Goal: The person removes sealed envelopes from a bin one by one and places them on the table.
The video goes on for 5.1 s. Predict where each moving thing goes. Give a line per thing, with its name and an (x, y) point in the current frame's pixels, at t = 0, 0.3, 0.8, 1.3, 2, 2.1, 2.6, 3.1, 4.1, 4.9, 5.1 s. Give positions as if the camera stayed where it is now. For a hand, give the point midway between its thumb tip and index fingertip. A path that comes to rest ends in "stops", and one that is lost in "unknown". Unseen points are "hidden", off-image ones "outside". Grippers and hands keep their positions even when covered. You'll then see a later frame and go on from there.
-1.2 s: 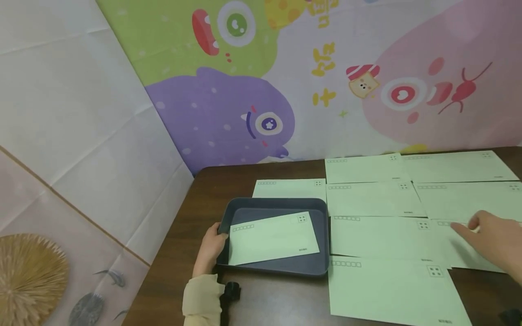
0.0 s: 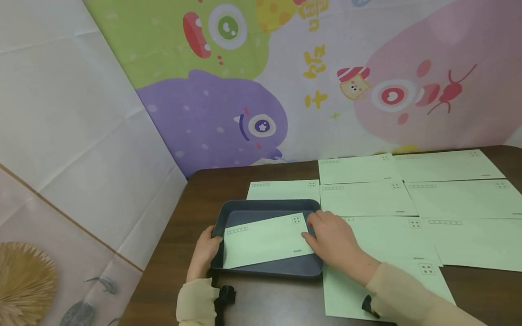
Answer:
pale green envelope: (268, 240) (268, 240) (268, 240) (267, 240) (266, 239) (266, 239) (265, 239) (263, 237) (275, 233) (294, 219) (306, 222)
right hand: (303, 230) (293, 240) (293, 239) (293, 239) (291, 226) (292, 226) (292, 233) (295, 227) (303, 217) (328, 209) (344, 210)

